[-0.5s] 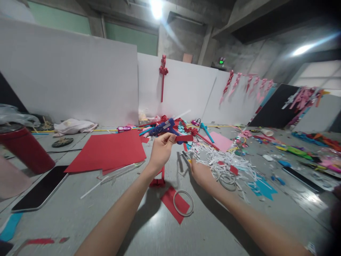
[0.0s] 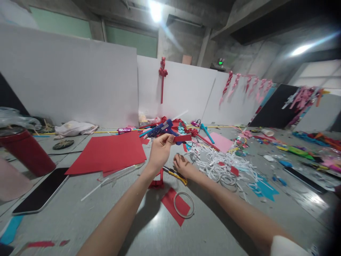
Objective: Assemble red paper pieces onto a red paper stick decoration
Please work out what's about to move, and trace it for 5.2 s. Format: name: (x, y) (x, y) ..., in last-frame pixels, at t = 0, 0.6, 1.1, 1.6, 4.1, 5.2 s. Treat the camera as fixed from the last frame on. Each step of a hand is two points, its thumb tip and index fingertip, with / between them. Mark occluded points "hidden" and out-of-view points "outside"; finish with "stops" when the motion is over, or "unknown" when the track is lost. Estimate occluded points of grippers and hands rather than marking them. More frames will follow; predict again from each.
red paper strip: (183, 139) (182, 138) (183, 138) (184, 138) (152, 167) (158, 163)
blue hot glue gun: (161, 129) (161, 129) (161, 129) (161, 129) (224, 138) (172, 149)
left hand: (176, 135)/(176, 141) (175, 134)/(177, 141) (175, 135)/(177, 142) (176, 136)/(177, 142) (150, 165)/(150, 169) (151, 162)/(152, 168)
right hand: (175, 162)/(175, 162) (187, 158)/(190, 153) (192, 154)/(191, 154) unknown

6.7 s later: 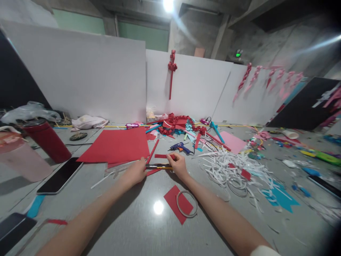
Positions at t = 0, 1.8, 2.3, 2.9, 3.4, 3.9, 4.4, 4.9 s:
red paper stick decoration: (152, 153) (146, 142) (150, 142) (153, 143) stops
red paper strip: (163, 156) (157, 170) (158, 162) (162, 157) (164, 152) (162, 154) stops
left hand: (144, 168)/(146, 165) (147, 141)/(146, 138) (148, 159)/(150, 154) (156, 161)/(155, 157) (157, 161)/(156, 156) (156, 154)/(154, 156) stops
right hand: (168, 155)/(169, 160) (163, 165)/(168, 170) (166, 158)/(168, 166) (168, 154)/(169, 162) (171, 152)/(168, 155) (169, 153)/(169, 155) (167, 154)/(168, 157) (167, 155)/(167, 156)

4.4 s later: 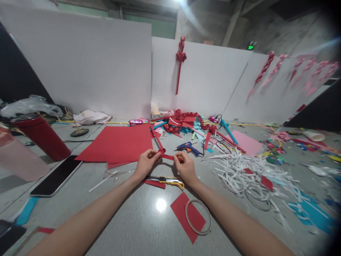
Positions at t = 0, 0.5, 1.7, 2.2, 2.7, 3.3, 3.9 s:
red paper strip: (167, 156) (168, 157) (170, 152) (173, 152) (171, 151) (168, 150) (168, 151)
yellow utility knife: (167, 181) (167, 181) (167, 181) (168, 185) (129, 181) stops
red paper strip: (155, 184) (155, 184) (155, 184) (147, 179) (116, 180) stops
left hand: (161, 153)/(159, 156) (161, 153)/(161, 154) (170, 154)/(170, 151) (164, 182)/(169, 184) (152, 158)/(155, 155) (166, 146)/(167, 146) (166, 147)/(163, 146)
right hand: (175, 156)/(175, 159) (174, 156)/(174, 158) (173, 154)/(171, 152) stops

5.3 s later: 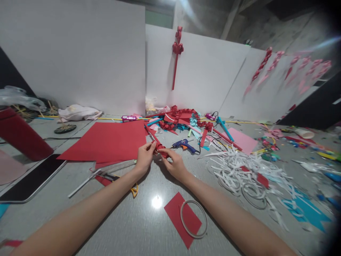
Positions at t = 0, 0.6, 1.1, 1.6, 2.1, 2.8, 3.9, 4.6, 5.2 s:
red paper strip: (161, 151) (161, 151) (161, 150) (164, 153) (165, 152) (160, 144) stops
blue hot glue gun: (183, 144) (183, 144) (183, 144) (183, 144) (183, 144) (182, 144) (178, 139) stops
left hand: (157, 142)/(157, 149) (159, 144)/(162, 144) (163, 148)/(165, 147) (162, 153)/(170, 148) (167, 152)/(171, 148) (162, 146)/(157, 144) (161, 147)/(162, 150) stops
right hand: (162, 158)/(158, 151) (164, 155)/(160, 151) (165, 153)/(162, 155) (166, 151)/(164, 155) (168, 150)/(165, 155) (184, 149)/(188, 148) (179, 146)/(180, 147) stops

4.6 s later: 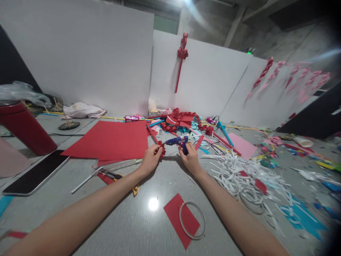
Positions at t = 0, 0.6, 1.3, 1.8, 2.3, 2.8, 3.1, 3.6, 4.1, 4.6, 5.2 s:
red paper strip: (161, 146) (160, 145) (164, 145) (166, 147) (167, 153) (166, 154) (166, 155) (166, 154) (165, 156) (167, 152) (167, 152)
blue hot glue gun: (178, 142) (179, 142) (184, 145) (188, 146) stops
right hand: (181, 149)/(181, 149) (182, 148)/(182, 149) (183, 145)/(187, 141) (170, 151)/(167, 152) (169, 153)/(169, 158) (168, 154)/(170, 159) (168, 154)/(170, 160) (167, 155)/(170, 160) (168, 153)/(169, 159) (169, 152)/(167, 156) (169, 151)/(167, 154)

